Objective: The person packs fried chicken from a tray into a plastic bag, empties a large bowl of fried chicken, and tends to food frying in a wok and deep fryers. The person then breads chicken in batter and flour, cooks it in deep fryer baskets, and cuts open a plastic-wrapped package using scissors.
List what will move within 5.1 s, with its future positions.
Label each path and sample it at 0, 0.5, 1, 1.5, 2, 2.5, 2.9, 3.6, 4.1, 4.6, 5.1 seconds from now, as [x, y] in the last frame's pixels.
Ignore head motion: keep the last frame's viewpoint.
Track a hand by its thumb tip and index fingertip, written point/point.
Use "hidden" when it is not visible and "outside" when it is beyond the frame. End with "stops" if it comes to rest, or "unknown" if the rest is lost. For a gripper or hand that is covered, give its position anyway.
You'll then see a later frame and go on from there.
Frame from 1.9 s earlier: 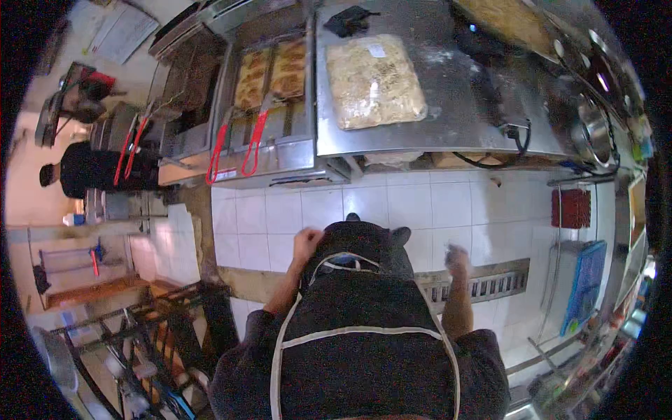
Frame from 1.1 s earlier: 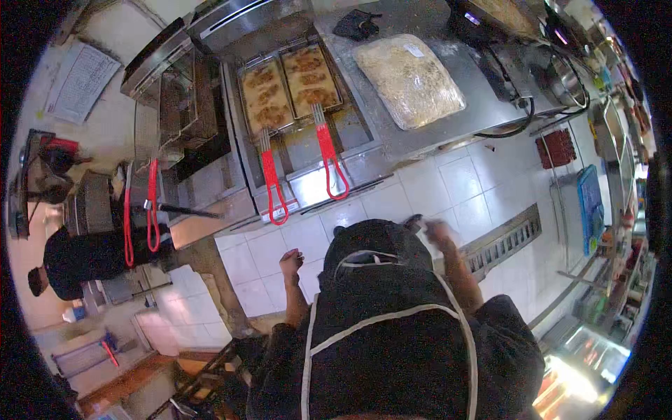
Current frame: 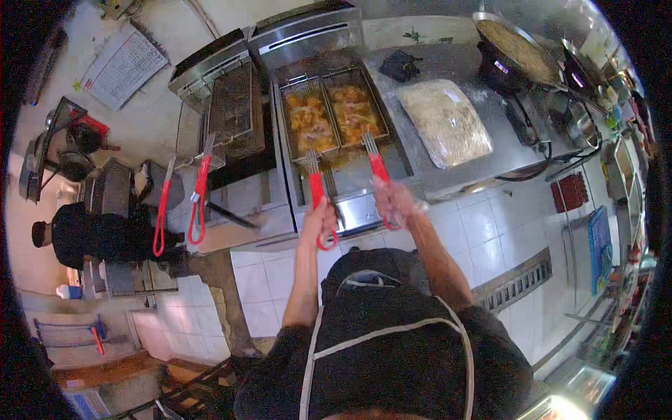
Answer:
red-handled fryer basket with chicken: [355, 110] [354, 111] [360, 118] [375, 122] stops
left hand: [323, 197]/[328, 204] [319, 202]/[327, 208] [326, 192]/[324, 201] [502, 168]/[501, 170] [570, 293]/[572, 289] [589, 320]/[584, 326] [603, 322]/[600, 321] [611, 314]/[609, 322] [603, 288]/[599, 278] [560, 287]/[559, 284] [514, 304]/[512, 299]
right hand: [379, 182]/[383, 191] [375, 194]/[370, 198] [369, 185]/[369, 195] [521, 234]/[504, 234] [579, 288]/[574, 291] [575, 324]/[574, 328] [595, 315]/[593, 311] [609, 328]/[609, 327] [609, 319]/[610, 318] [598, 280]/[598, 279] [549, 155]/[546, 158]

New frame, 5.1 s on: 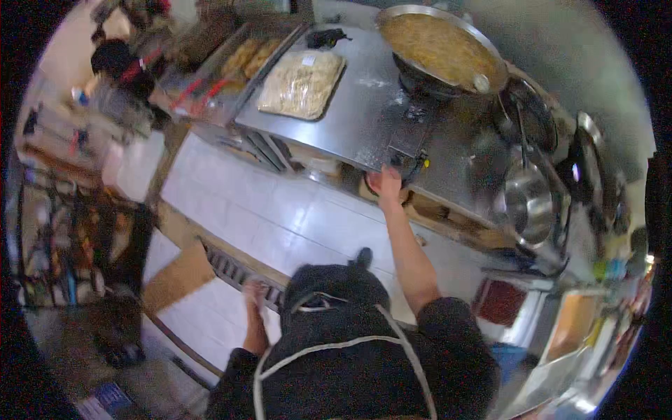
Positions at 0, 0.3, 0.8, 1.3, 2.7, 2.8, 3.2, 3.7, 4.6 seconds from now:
left hand: [249, 279]/[257, 278] [263, 277]/[268, 279] [238, 170]/[243, 173] [248, 194]/[251, 198] [295, 144]/[304, 134] [301, 144]/[313, 136] [326, 159]/[339, 152] [371, 175]/[383, 175] [536, 309]/[536, 305]
right hand: [384, 164]/[381, 167] [391, 159]/[387, 164] [387, 153]/[382, 159] [389, 152]/[384, 157] [297, 169]/[301, 167] [301, 171]/[306, 167] [318, 185]/[323, 184] [363, 199]/[365, 203] [554, 348]/[552, 348]

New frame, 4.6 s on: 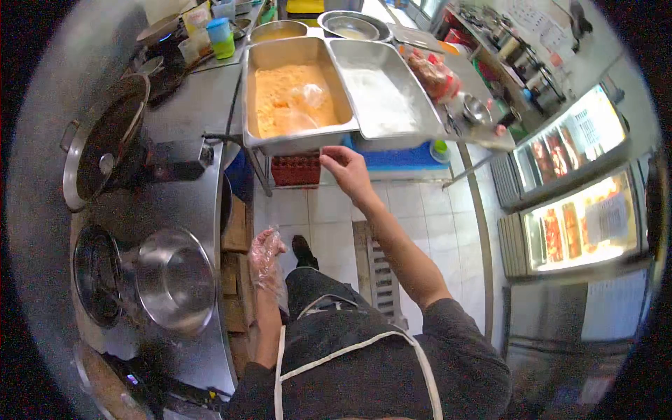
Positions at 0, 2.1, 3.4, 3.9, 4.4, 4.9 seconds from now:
batter-stained clear plastic glove: [309, 97] hidden [353, 54] [453, 66] [432, 86] hidden
left hand: [276, 238]/[270, 230] [298, 99]/[293, 99] [309, 74]/[305, 75] [356, 61]/[352, 60] [343, 88]/[341, 84] [371, 301]/[369, 303]
right hand: [323, 158]/[324, 152] [306, 75]/[307, 75] [365, 61]/[361, 60] [454, 70]/[447, 68] [458, 89]/[454, 88] [420, 74]/[409, 71]

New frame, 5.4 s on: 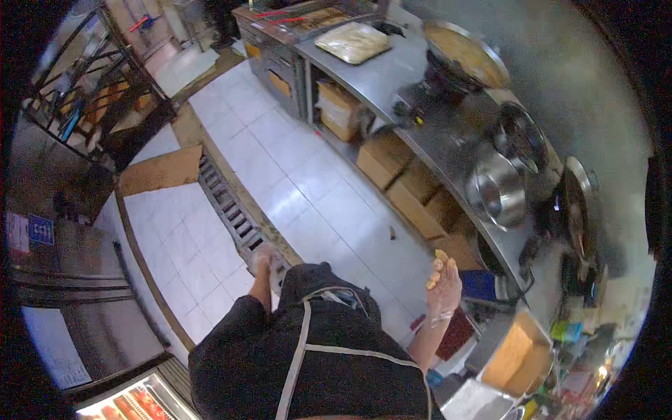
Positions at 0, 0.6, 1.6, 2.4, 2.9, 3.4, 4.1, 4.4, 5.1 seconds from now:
left hand: [268, 242]/[271, 243] [225, 206]/[225, 207] outside outside outside outside outside outside outside
right hand: [457, 263]/[444, 255] [363, 72]/[351, 69] outside outside outside outside outside outside outside

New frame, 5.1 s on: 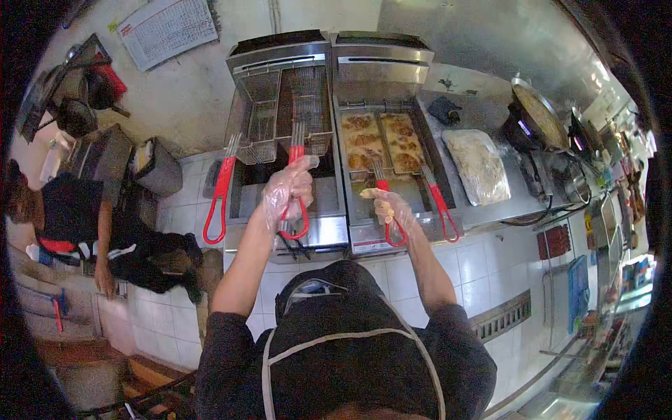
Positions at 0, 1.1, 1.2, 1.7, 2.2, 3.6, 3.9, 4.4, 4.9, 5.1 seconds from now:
red-handled fryer basket with chicken: [363, 144] [375, 148] [377, 147] [376, 148] [379, 160] [378, 158] [375, 153] [380, 157] [385, 163] [381, 156]
empty red-handled fryer basket: [308, 108] [306, 109] [306, 109] [306, 111] [306, 111] [304, 111] [307, 112] [307, 113] [302, 82] [298, 63]
black tongs: [294, 245] hidden hidden hidden hidden hidden hidden hidden [292, 228] [280, 229]
left hand: [303, 159]/[313, 162] [303, 158]/[311, 163] [303, 158]/[311, 162] [305, 157]/[313, 162] [302, 162]/[307, 161] [308, 162]/[313, 165] [306, 159]/[311, 165] [306, 160]/[314, 164] [295, 136]/[302, 135] [270, 112]/[280, 103]
right hand: [380, 194]/[367, 197] [386, 251]/[384, 259] [386, 252]/[384, 261] [385, 252]/[384, 258] [400, 263]/[393, 266] [401, 249]/[396, 251] [403, 232]/[398, 236] [396, 245]/[393, 250] [412, 245]/[408, 250] [411, 249]/[404, 252]

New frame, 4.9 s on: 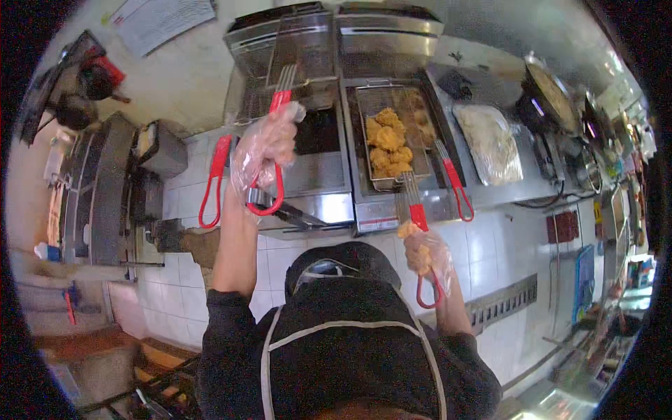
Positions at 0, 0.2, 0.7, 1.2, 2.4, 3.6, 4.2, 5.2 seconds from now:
red-handled fryer basket with chicken: [391, 139] [385, 131] [311, 118] [307, 112] [268, 137] stops
red-handled fryer basket with chicken: [422, 118] [422, 118] [422, 118] [422, 118] [422, 118] [431, 96] [484, 81] [450, 58]
empty red-handled fryer basket: [300, 55] [288, 46] [207, 31] [232, 21] [287, 25] [337, 44] [445, 92] [471, 137]
black tongs: [286, 213] [265, 216] [200, 253] [208, 243] [226, 186] hidden hidden hidden
left hand: [284, 113]/[293, 112] [248, 89]/[260, 78] [144, 108]/[167, 79] [156, 103]/[177, 77] [203, 61]/[224, 50] [329, 155]/[337, 158] [451, 169]/[447, 175] [486, 186]/[483, 188]
right hand: [418, 230]/[414, 235] [416, 234]/[409, 238] [329, 192]/[315, 193] [296, 152]/[295, 156] [397, 178]/[393, 174] [471, 174]/[456, 168] [548, 168]/[536, 165] [536, 118]/[519, 113]

